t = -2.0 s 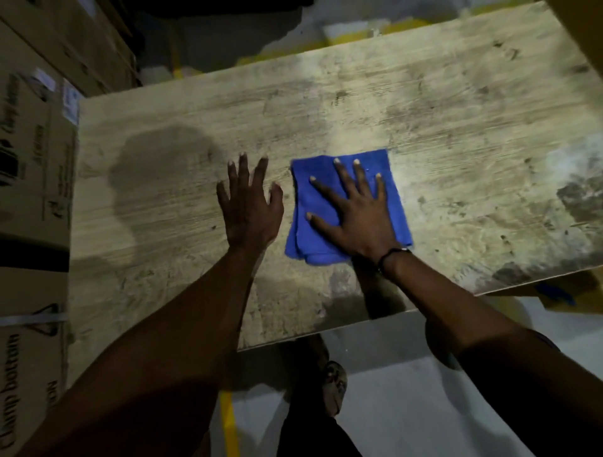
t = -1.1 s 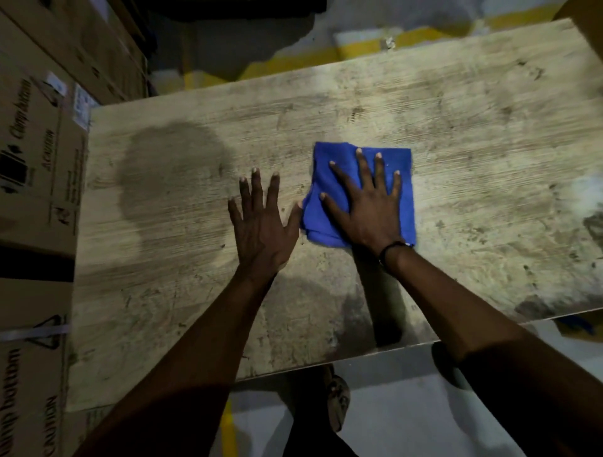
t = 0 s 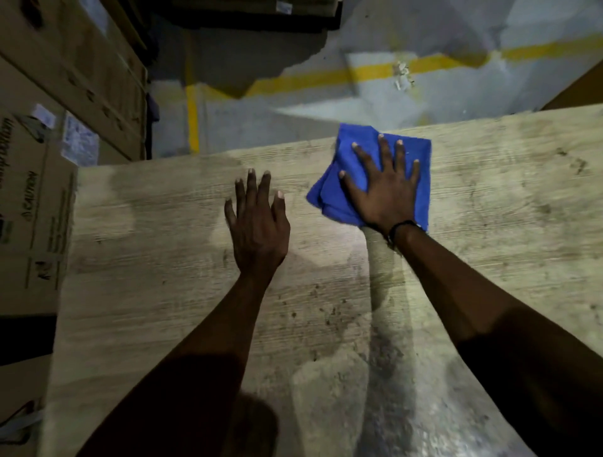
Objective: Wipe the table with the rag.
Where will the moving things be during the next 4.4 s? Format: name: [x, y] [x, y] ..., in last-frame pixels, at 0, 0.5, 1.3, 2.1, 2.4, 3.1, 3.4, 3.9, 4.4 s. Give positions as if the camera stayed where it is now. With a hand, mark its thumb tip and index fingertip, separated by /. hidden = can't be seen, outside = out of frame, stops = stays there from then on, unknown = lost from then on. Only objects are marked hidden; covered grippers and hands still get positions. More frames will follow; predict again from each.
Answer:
blue folded rag: [377, 179] [368, 253] [331, 232] [359, 180] [396, 184] [380, 302] [424, 270] [443, 361] [467, 424]
left hand: [275, 194]/[262, 174] [253, 194]/[244, 176] [239, 211]/[234, 196] [257, 206]/[239, 191] [266, 208]/[242, 192] [271, 214]/[244, 193] [305, 295]/[280, 263] [310, 334]/[290, 301] [313, 337]/[289, 303]
right hand: [345, 173]/[360, 145] [336, 254]/[345, 216] [298, 245]/[297, 208] [328, 184]/[337, 152] [361, 178]/[381, 150] [342, 304]/[350, 260] [386, 275]/[399, 234] [402, 366]/[409, 317] [423, 427]/[428, 375]

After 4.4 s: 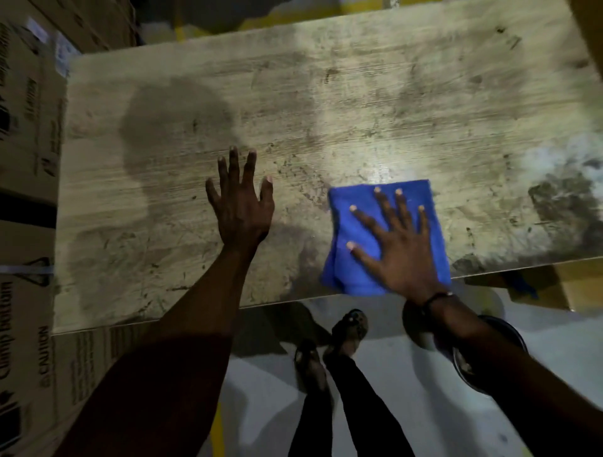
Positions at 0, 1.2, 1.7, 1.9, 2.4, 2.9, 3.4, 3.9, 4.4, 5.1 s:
blue folded rag: [386, 237] [469, 146] [445, 110] [414, 126] [430, 81] [432, 59] [436, 41] [420, 42] [426, 56] [378, 122]
left hand: [266, 179]/[247, 153] [325, 126]/[310, 105] [323, 124]/[308, 103] [322, 125]/[307, 105] [323, 124]/[308, 103] [305, 91]/[290, 70] [304, 92]/[289, 66] [303, 93]/[289, 67] [303, 92]/[290, 68] [298, 94]/[289, 73]
right hand: [352, 243]/[359, 206] [436, 143]/[452, 115] [415, 110]/[426, 82] [384, 130]/[393, 97] [398, 79]/[415, 53] [402, 51]/[425, 32] [410, 29]/[435, 12] [393, 33]/[413, 13] [399, 48]/[416, 25] [350, 129]/[351, 95]

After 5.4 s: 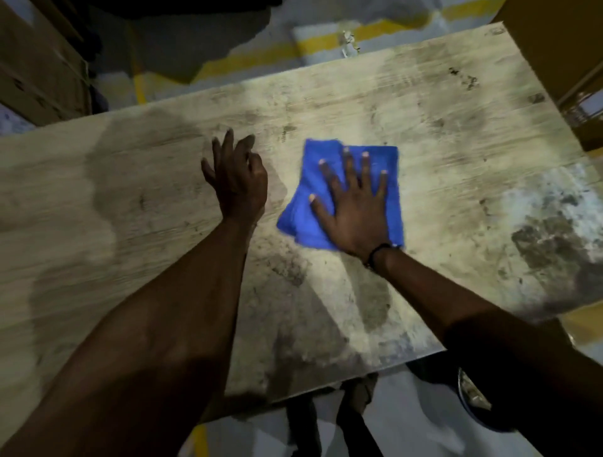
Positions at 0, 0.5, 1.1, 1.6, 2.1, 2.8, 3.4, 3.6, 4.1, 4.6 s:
blue folded rag: [347, 197] [315, 252] [406, 279] [478, 251] [442, 188] [438, 119] [376, 84] [386, 76] [391, 77] [411, 83]
left hand: [249, 158]/[247, 141] [210, 232]/[216, 213] [340, 267]/[330, 243] [375, 213]/[352, 194] [369, 216]/[353, 195] [330, 131]/[315, 112] [330, 132]/[315, 111] stops
right hand: [313, 198]/[326, 162] [279, 254]/[293, 215] [370, 282]/[378, 242] [443, 251]/[459, 213] [413, 194]/[418, 158] [411, 115]/[424, 87] [348, 85]/[356, 56] [360, 83]/[359, 55] [366, 84]/[364, 57] [384, 91]/[383, 62]

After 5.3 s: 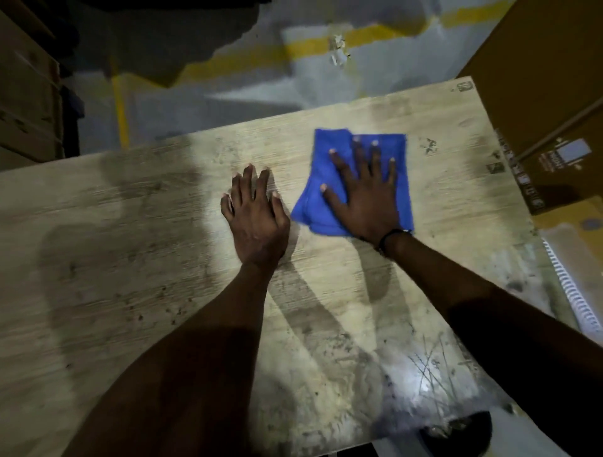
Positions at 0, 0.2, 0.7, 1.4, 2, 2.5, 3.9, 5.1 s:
blue folded rag: [357, 183] [367, 240] [418, 312] [513, 316] [442, 291] [448, 205] [402, 131] [438, 161]
left hand: [272, 195]/[262, 172] [272, 194]/[263, 175] [289, 210]/[268, 184] [371, 261]/[341, 231] [365, 236]/[349, 210] [352, 168]/[336, 148] [349, 163]/[331, 139] [353, 165]/[333, 142]
right hand: [325, 185]/[337, 149] [341, 255]/[331, 218] [391, 320]/[385, 282] [479, 310]/[501, 275] [417, 311]/[402, 271] [426, 216]/[416, 183] [380, 144]/[372, 112] [406, 164]/[419, 130]

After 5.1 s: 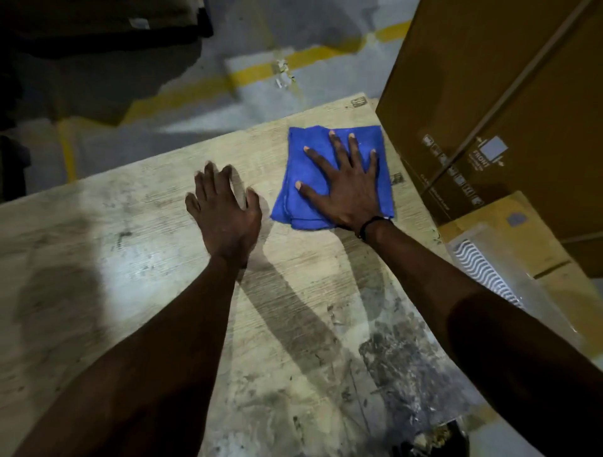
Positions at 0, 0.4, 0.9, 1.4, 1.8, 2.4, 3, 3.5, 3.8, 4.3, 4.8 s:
blue folded rag: [335, 178] [383, 289] [450, 361] [415, 299] [359, 186] [357, 173] [349, 129] [273, 161] [312, 197] [290, 248] [319, 367]
left hand: [248, 192]/[227, 171] [250, 192]/[228, 173] [324, 300]/[298, 268] [265, 215]/[240, 192] [260, 213]/[237, 190] [260, 213]/[235, 188] [258, 213]/[232, 188] [259, 216]/[221, 189] [256, 221]/[230, 193] [196, 278]/[172, 245] [197, 277]/[174, 244]
right hand: [302, 185]/[313, 149] [348, 299]/[350, 256] [411, 373]/[410, 323] [378, 307]/[380, 261] [330, 195]/[332, 159] [325, 181]/[331, 145] [317, 132]/[329, 101] [240, 171]/[247, 137] [276, 200]/[291, 164] [251, 252]/[271, 212] [285, 364]/[302, 320]

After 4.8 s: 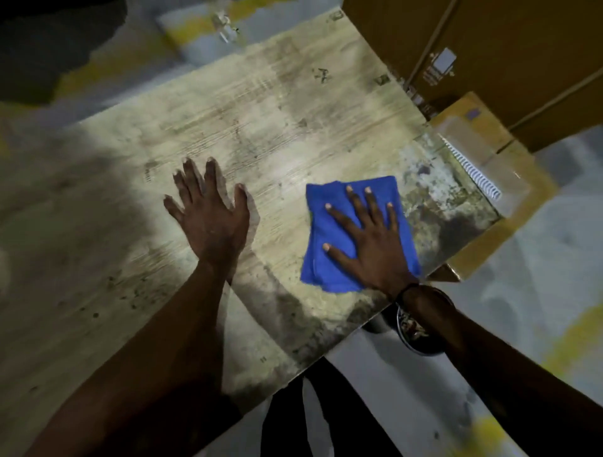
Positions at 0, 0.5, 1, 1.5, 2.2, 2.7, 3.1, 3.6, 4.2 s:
blue folded rag: [358, 235] [309, 207] [212, 115] [256, 167] [258, 308] [122, 247] [62, 194] [52, 218] [84, 271]
left hand: [237, 184]/[206, 161] [212, 185]/[181, 163] [119, 192]/[85, 172] [117, 187]/[83, 169] [94, 265]/[71, 235] outside outside outside outside
right hand: [329, 242]/[336, 203] [277, 212]/[292, 173] [176, 121]/[187, 88] [223, 173]/[231, 136] [229, 318]/[231, 277] [87, 262]/[90, 221] [18, 205]/[33, 162] [17, 233]/[11, 188] [62, 292]/[43, 251]

